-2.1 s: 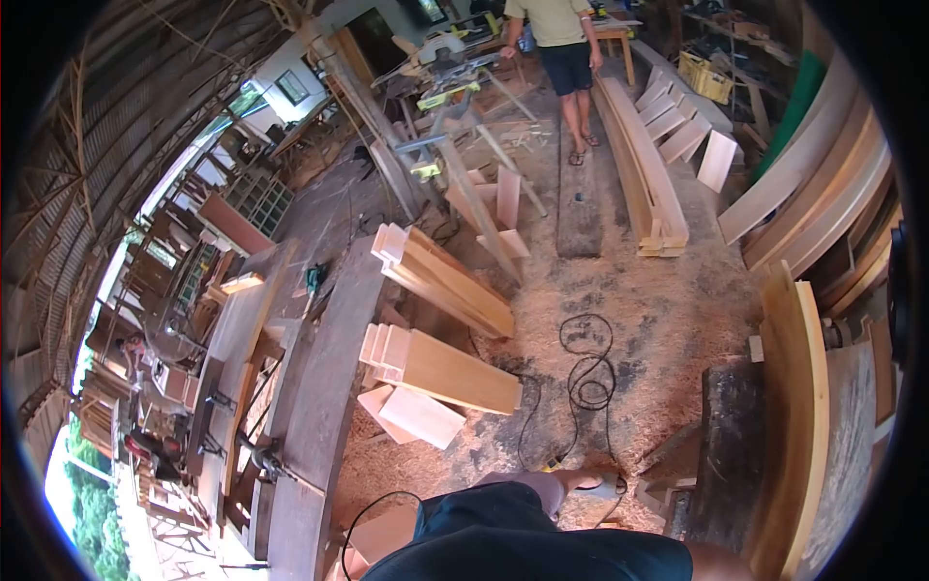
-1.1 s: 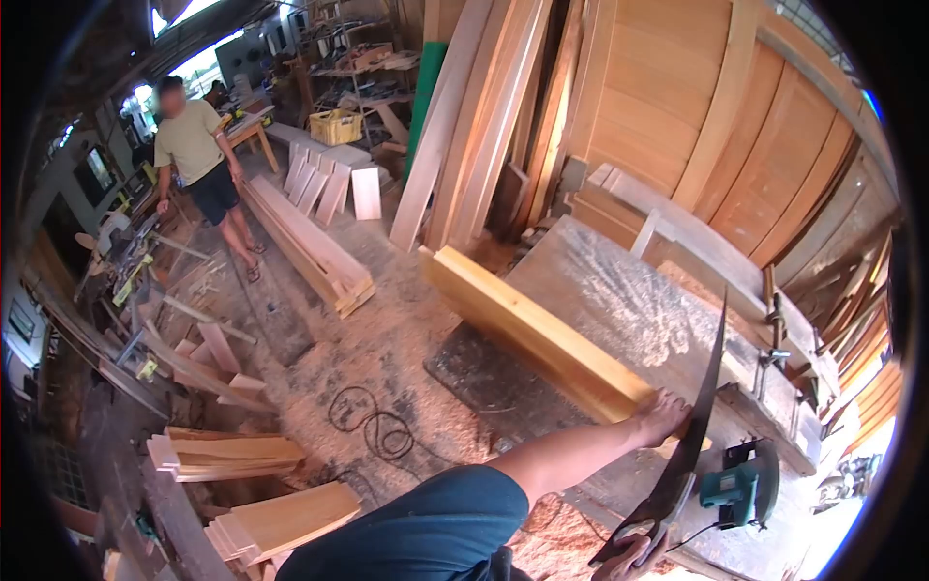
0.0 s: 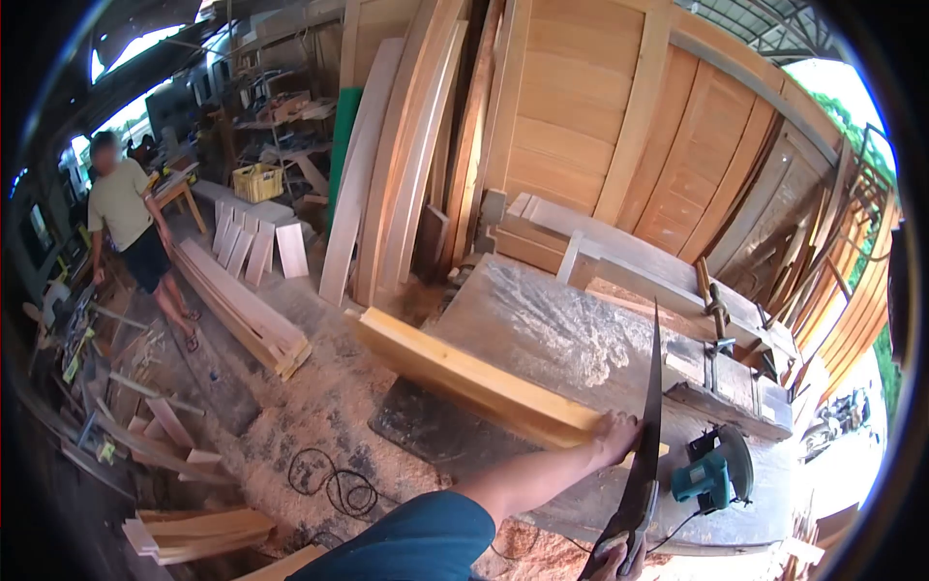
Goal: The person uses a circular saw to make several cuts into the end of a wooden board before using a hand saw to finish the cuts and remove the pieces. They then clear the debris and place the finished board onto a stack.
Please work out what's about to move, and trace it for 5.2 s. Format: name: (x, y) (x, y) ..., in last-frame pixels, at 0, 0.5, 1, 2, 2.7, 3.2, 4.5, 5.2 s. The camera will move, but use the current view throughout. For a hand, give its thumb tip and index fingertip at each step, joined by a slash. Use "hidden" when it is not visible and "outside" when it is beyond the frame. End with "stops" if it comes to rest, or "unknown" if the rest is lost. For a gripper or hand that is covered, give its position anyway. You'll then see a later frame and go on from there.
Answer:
thick yellowish wooden board: (486, 385) (520, 404) (493, 392) (489, 385) (526, 413) (560, 432) stops
hand saw: (643, 472) (648, 503) (623, 531) (638, 491) outside outside (636, 558) (643, 547)
left hand: (629, 440)/(638, 427) (622, 445)/(633, 425) (620, 451)/(630, 430) (630, 440)/(633, 425) (623, 461)/(636, 427) (625, 470)/(641, 435) stops
right hand: (617, 546)/(632, 533) (614, 580)/(633, 565) outside (617, 560)/(632, 545) outside outside outside outside/(624, 575)

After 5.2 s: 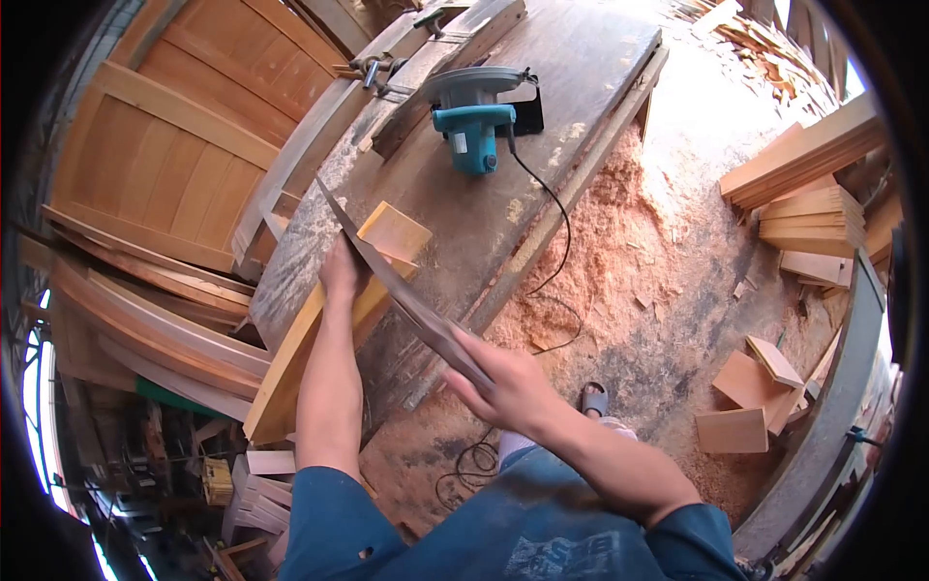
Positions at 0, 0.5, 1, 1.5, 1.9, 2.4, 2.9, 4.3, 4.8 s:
thick yellowish wooden board: (308, 331) (310, 334) (304, 333) (308, 325) (311, 323) (296, 333) (292, 343) hidden (486, 386)
hand saw: (406, 298) (416, 305) (438, 316) (454, 330) (417, 302) (420, 245) (289, 261) (330, 250) (330, 250)
left hand: (385, 262)/(352, 234) (387, 262)/(353, 238) (385, 262)/(354, 237) (386, 259)/(353, 236) (387, 261)/(354, 235) (364, 271)/(332, 251) (302, 351)/(281, 349) unknown
right hand: (448, 375)/(455, 324) (476, 390)/(477, 337) (510, 400)/(508, 348) (515, 407)/(515, 355) (477, 382)/(478, 330) (406, 275)/(409, 247) (320, 234)/(305, 230) unknown

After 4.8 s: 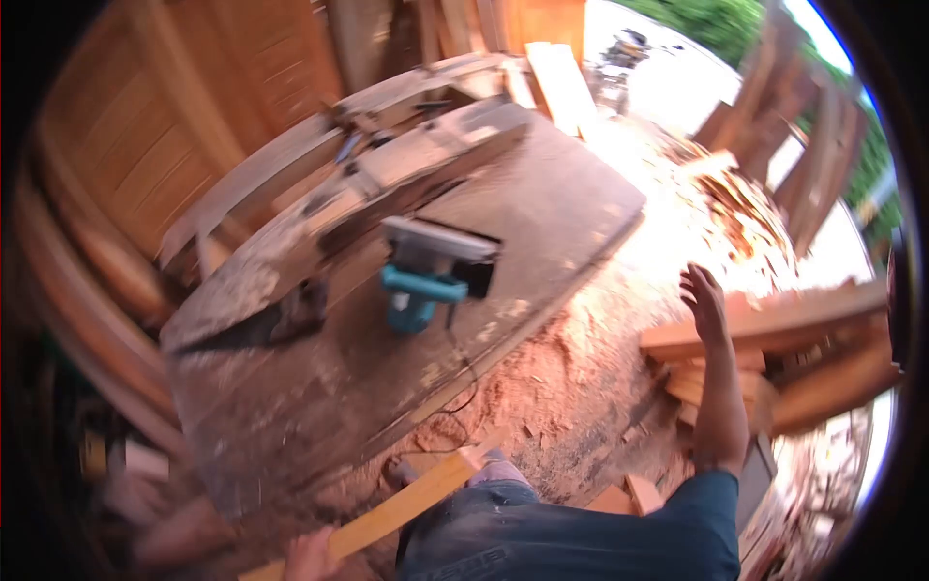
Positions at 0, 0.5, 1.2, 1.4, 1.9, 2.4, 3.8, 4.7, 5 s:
thick yellowish wooden board: (370, 526) (466, 492) (398, 573) outside outside outside outside outside outside
left hand: (351, 563)/(334, 534) (439, 575)/(422, 564) outside outside outside outside outside outside outside
right hand: (695, 269)/(688, 266) (526, 437)/(507, 430) outside outside outside outside outside (624, 577)/(627, 577) outside

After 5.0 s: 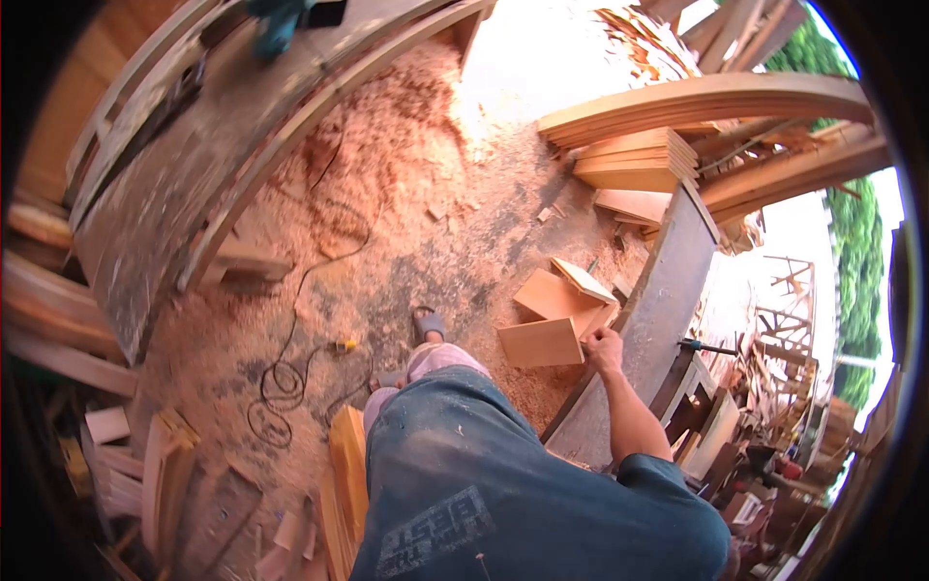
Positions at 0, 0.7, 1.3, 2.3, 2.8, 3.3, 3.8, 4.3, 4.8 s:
wide pale wooden board: hidden hidden (690, 129) (680, 122) (669, 122) (670, 99) (537, 63) (368, 105) (233, 189)
left hand: (340, 520)/(344, 521) (373, 271)/(370, 280) (466, 76)/(463, 80) (560, 78)/(553, 83) (546, 103)/(540, 110) (502, 167)/(498, 175) (460, 206)/(465, 211) (312, 228)/(309, 218) (191, 261)/(196, 274)
right hand: (591, 336)/(592, 338) (565, 282)/(566, 283) (609, 163)/(606, 171) (701, 133)/(719, 149) (699, 132)/(703, 147) (717, 99)/(720, 111) (602, 59)/(590, 32) (529, 3)/(497, 2) (348, 85)/(344, 83)

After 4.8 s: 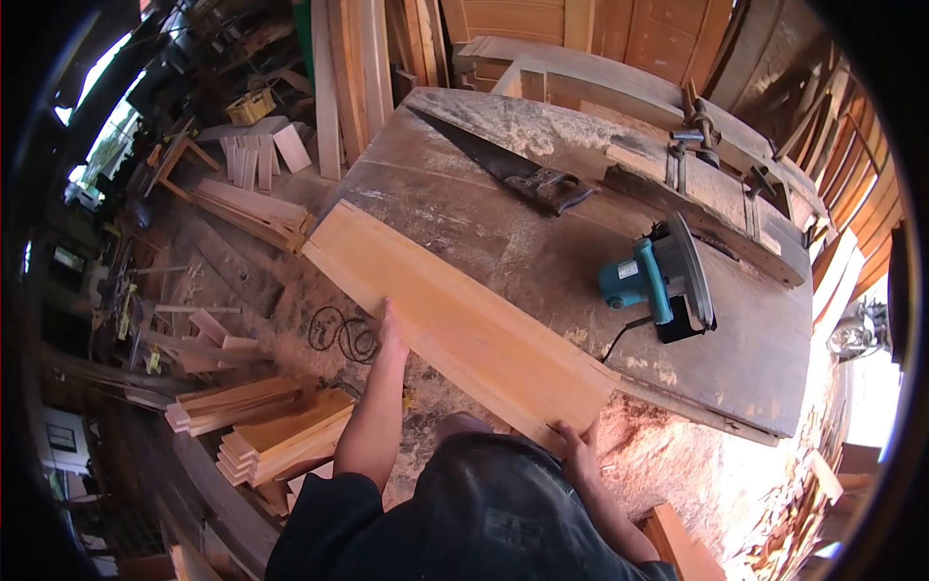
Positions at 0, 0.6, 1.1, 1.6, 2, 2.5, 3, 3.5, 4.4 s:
wide pale wooden board: (457, 327) (452, 261) stops
teal circular saw: (656, 282) (656, 282) (661, 274) (628, 414) (505, 399) (475, 355) (480, 345) stops
left hand: (392, 299)/(389, 298) (443, 285)/(435, 244) (348, 214)/(323, 211) (502, 205)/(491, 182) (512, 272)/(522, 240) (489, 297)/(529, 238) (490, 294)/(528, 237) (492, 288)/(527, 238) (493, 284)/(527, 239)
right hand: (562, 425)/(578, 403) (592, 323)/(615, 311) (635, 266)/(648, 254) (626, 407)/(644, 397) (476, 392)/(502, 392) (435, 336)/(462, 347) (442, 330)/(463, 338) stops

